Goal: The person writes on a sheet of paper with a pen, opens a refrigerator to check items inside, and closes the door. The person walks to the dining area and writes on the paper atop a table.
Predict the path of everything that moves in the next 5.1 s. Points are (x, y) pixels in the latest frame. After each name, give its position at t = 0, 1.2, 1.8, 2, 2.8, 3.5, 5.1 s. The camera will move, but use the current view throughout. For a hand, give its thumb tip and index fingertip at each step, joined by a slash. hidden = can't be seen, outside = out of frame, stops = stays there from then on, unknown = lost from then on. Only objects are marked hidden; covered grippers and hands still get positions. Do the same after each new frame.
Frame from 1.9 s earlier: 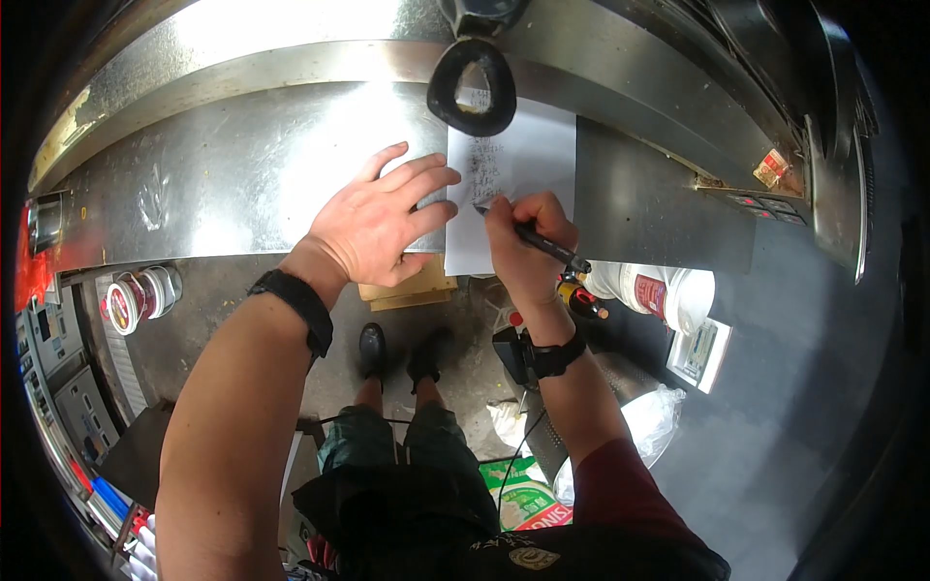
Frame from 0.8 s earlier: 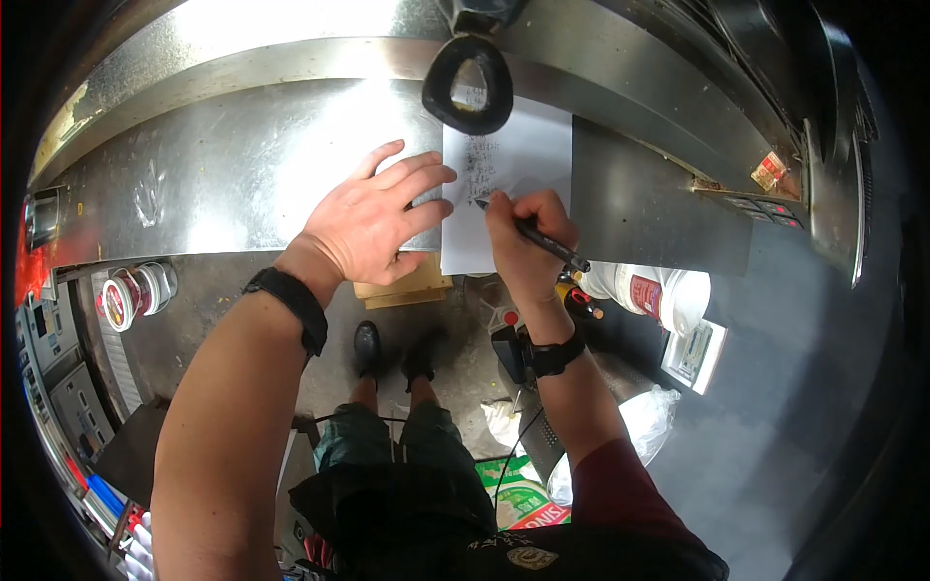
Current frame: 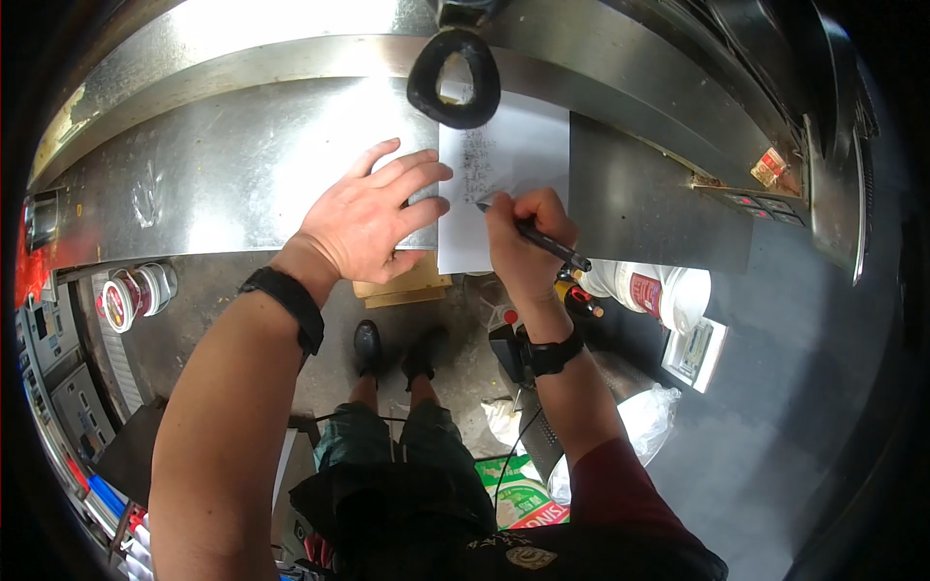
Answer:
black pen: (535, 235) (538, 237) (550, 223) (544, 239) (540, 238) (569, 213) (525, 243)
right hand: (495, 194)/(514, 219) (503, 192)/(519, 216) (506, 185)/(526, 208) (505, 195)/(524, 218) (505, 192)/(523, 217) (530, 172)/(544, 196) (482, 199)/(507, 224)

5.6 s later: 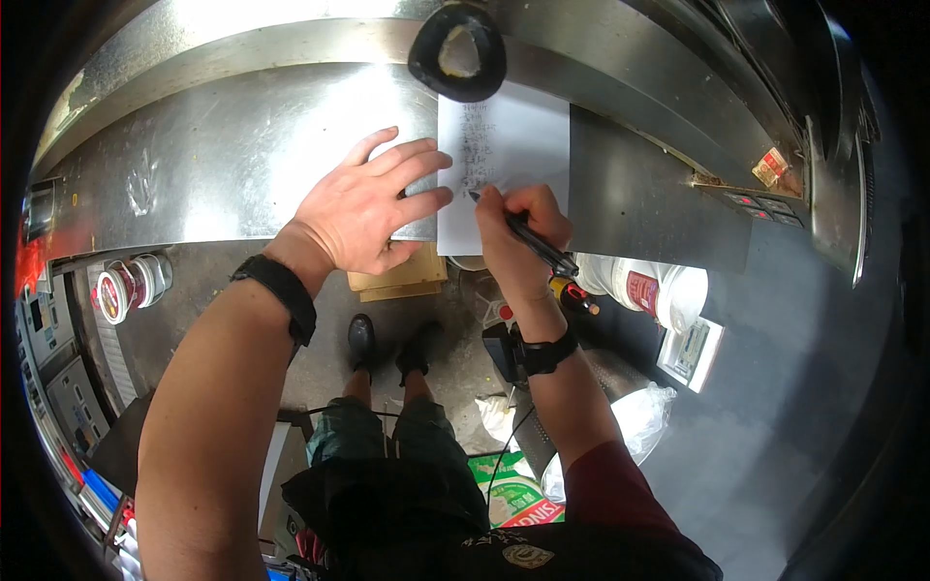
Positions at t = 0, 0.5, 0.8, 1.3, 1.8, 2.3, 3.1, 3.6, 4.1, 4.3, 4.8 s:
black pen: (525, 232) (525, 233) (529, 236) (558, 219) (536, 226) (533, 225) (538, 227) (539, 225) (542, 227) stops
right hand: (485, 187)/(509, 212) (485, 189)/(509, 215) (491, 188)/(512, 213) (516, 178)/(534, 201) (494, 186)/(516, 206) (491, 186)/(517, 208) (503, 185)/(522, 209) (504, 185)/(522, 210) (507, 186)/(525, 211) stops

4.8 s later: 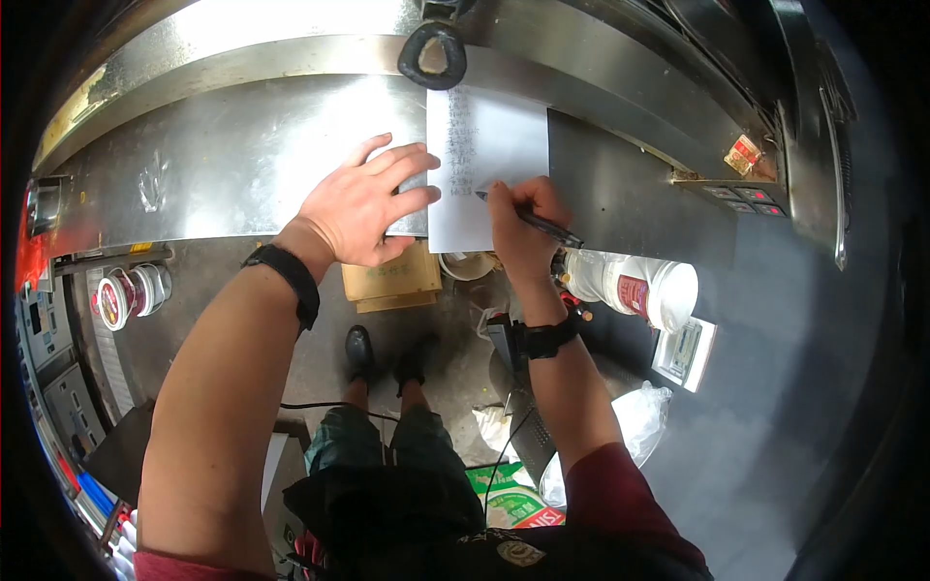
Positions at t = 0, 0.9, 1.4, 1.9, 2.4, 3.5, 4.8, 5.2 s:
white sheet of paper with handwritten list: (488, 170) (488, 170) (490, 175) (496, 178) (477, 500) outside outside outside
black pen: (530, 218) (534, 222) (565, 272) (530, 261) (453, 528) outside outside outside
left hand: (404, 237)/(432, 196) (405, 236)/(432, 196) (405, 238)/(430, 192) (407, 230)/(451, 179) (422, 220)/(446, 175) outside outside outside
right hand: (497, 183)/(512, 204) (500, 184)/(515, 206) (557, 223)/(575, 222) (527, 247)/(543, 246) (453, 524)/(460, 529) outside outside outside

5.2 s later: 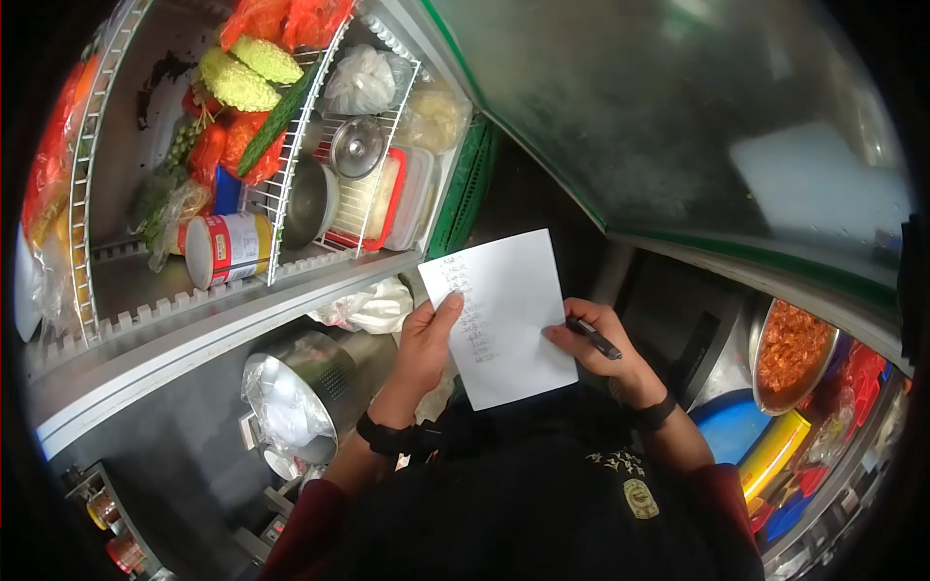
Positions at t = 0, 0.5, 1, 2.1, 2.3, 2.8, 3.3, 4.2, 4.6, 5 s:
white sheet of paper with handwritten list: (501, 318) (493, 326) (454, 341) (325, 389) (336, 405) (339, 379) (346, 381) (332, 358) (355, 380) (345, 374)
black pen: (593, 336) (602, 337) (568, 337) hidden hidden hidden hidden hidden hidden hidden
clear plastic bag of leafy greens: (171, 215) (171, 215) (171, 215) (162, 234) (191, 197) (222, 104) (199, 115) (143, 233) stops
left hand: (455, 298)/(469, 290) (457, 344)/(468, 323) (420, 364)/(434, 349) (315, 419)/(325, 416) (327, 438)/(341, 437) (329, 413)/(346, 419) (339, 415)/(356, 424) (319, 393)/(342, 405) (344, 414)/(371, 433) (334, 408)/(359, 427)
right hand: (548, 333)/(549, 330) (544, 330)/(544, 324) (507, 342)/(520, 337) (170, 246)/(172, 196) (174, 216)/(174, 205) (240, 93)/(233, 88) (209, 103)/(202, 95) (165, 186)/(172, 181) (173, 172)/(173, 169) (153, 157)/(150, 156)

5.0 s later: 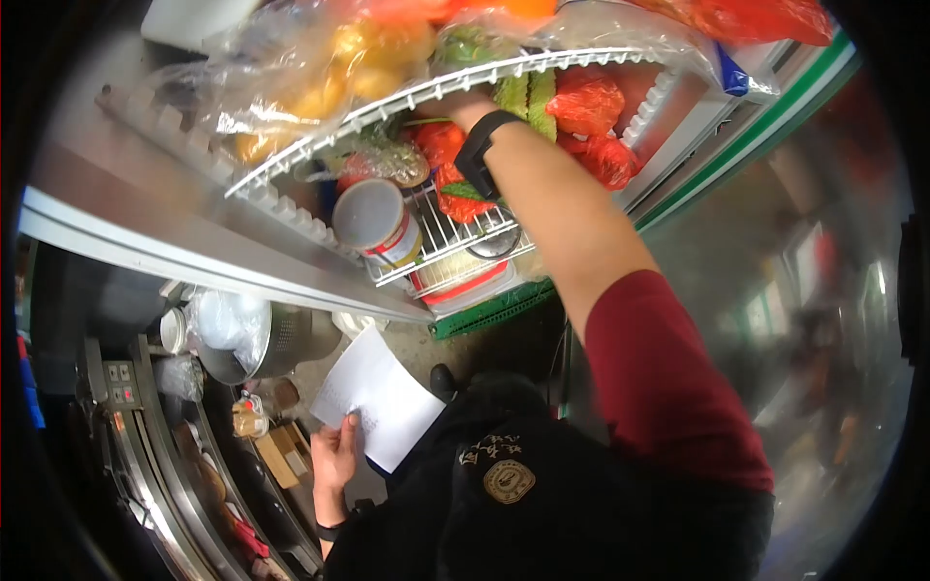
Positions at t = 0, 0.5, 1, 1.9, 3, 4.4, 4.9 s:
white sheet of paper with handwritten list: (376, 398) (390, 388) (403, 379) (354, 372) (342, 374) (351, 347) (344, 355)
black pen: hidden hidden hidden (436, 195) hidden hidden outside
white paper-wrapped bundle of greens: (196, 20) (196, 20) (196, 20) (196, 20) hidden hidden outside
left hand: (351, 415)/(350, 437) (366, 405)/(364, 415) (378, 394)/(376, 400) (329, 390)/(332, 398) (317, 391)/(323, 397) (323, 356)/(326, 360) (317, 360)/(322, 370)
right hand: (412, 81)/(406, 69) (412, 103)/(409, 93) (443, 104)/(449, 101) (410, 192)/(426, 181) unknown

